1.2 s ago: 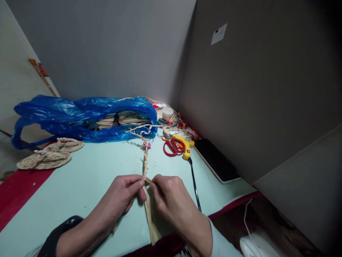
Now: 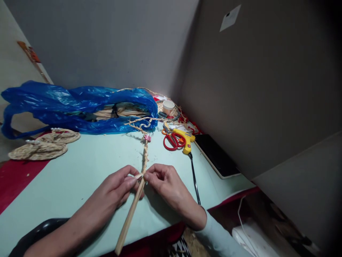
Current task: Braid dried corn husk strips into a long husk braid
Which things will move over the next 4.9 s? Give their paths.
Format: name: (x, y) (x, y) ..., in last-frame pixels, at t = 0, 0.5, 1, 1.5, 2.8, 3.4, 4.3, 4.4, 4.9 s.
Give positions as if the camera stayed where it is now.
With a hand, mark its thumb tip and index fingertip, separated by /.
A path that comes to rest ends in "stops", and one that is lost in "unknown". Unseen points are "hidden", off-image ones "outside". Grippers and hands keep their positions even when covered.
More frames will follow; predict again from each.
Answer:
left hand: (141, 175)/(140, 184) (144, 201)/(155, 189) (152, 175)/(148, 181) (150, 176)/(146, 193) (134, 194)/(140, 190) (141, 176)/(140, 176) (146, 182)/(140, 192) (146, 183)/(141, 192) (141, 186)/(141, 187)
right hand: (143, 174)/(144, 184) (149, 175)/(148, 185) (145, 175)/(146, 180) (152, 183)/(149, 193) (140, 175)/(138, 189) (144, 177)/(137, 190) (143, 203)/(135, 193) (137, 209)/(132, 198) (133, 181)/(137, 197)

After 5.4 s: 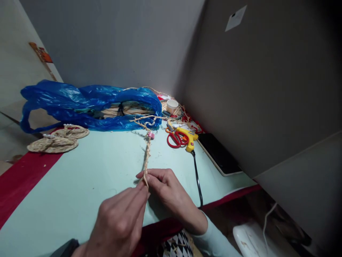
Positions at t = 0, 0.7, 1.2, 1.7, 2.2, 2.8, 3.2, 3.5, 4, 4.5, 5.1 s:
left hand: (142, 198)/(154, 193) (157, 175)/(158, 178) (153, 181)/(153, 188) (153, 179)/(155, 182) (148, 179)/(145, 178) (146, 211)/(155, 198) (156, 175)/(153, 183) (155, 181)/(150, 194) (150, 183)/(149, 190) (146, 185)/(143, 177) (130, 200)/(135, 196)
right hand: (142, 174)/(135, 186) (147, 177)/(146, 194) (152, 190)/(145, 192) (155, 179)/(150, 178) (144, 180)/(143, 187) (149, 179)/(147, 184) (152, 179)/(145, 185) (156, 190)/(150, 197) (153, 202)/(143, 197) (140, 186)/(134, 185) (143, 186)/(144, 195)

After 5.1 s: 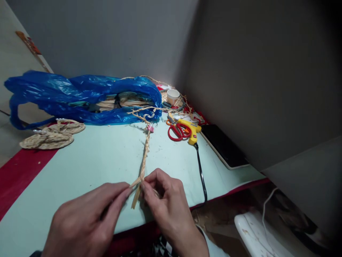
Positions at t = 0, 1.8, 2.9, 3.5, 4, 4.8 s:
left hand: (129, 197)/(134, 193) (147, 189)/(143, 201) (140, 214)/(148, 201) (151, 189)/(153, 187) (147, 193)/(149, 185) (141, 188)/(139, 170)
right hand: (142, 182)/(144, 192) (149, 206)/(144, 203) (140, 189)/(146, 195) (156, 197)/(150, 204) (144, 216)/(136, 224) (139, 196)/(139, 194)

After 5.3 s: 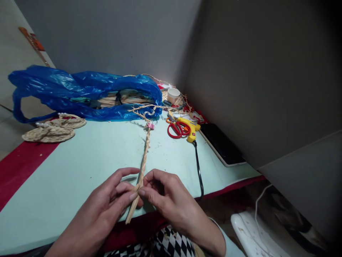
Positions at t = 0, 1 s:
left hand: (138, 185)/(139, 173) (143, 187)/(145, 186)

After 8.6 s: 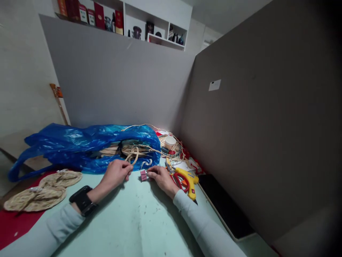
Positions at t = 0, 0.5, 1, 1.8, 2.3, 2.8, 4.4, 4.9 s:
corn husk braid: (135, 153) (144, 156) (143, 156) (143, 156) (141, 157) (134, 168) (127, 182) (128, 194)
left hand: (137, 162)/(135, 161) (144, 177)/(143, 175) (144, 178)/(143, 176) (147, 179)/(145, 178) (144, 175)/(146, 180) (139, 180)/(146, 178) unknown
right hand: (144, 172)/(144, 169) (144, 172)/(145, 169) (144, 172)/(145, 169) (144, 172)/(145, 170) (149, 177)/(147, 167) (148, 177)/(146, 177) (148, 186)/(147, 188) (151, 183)/(148, 187)

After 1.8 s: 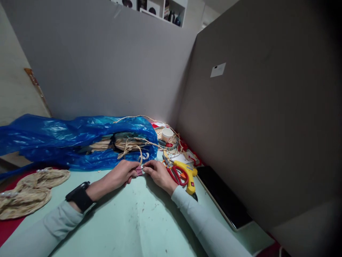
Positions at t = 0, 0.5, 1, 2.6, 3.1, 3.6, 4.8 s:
corn husk braid: (139, 151) (137, 152) (129, 164) (121, 182) (123, 196) (119, 198) (118, 199)
left hand: (143, 174)/(141, 174) (140, 171)/(142, 175) (135, 176)/(143, 173) unknown
right hand: (141, 168)/(141, 165) (146, 173)/(144, 162) (145, 174)/(143, 174) (145, 185)/(145, 188) (148, 181)/(146, 186) (148, 184)/(149, 190) (148, 187)/(147, 186)

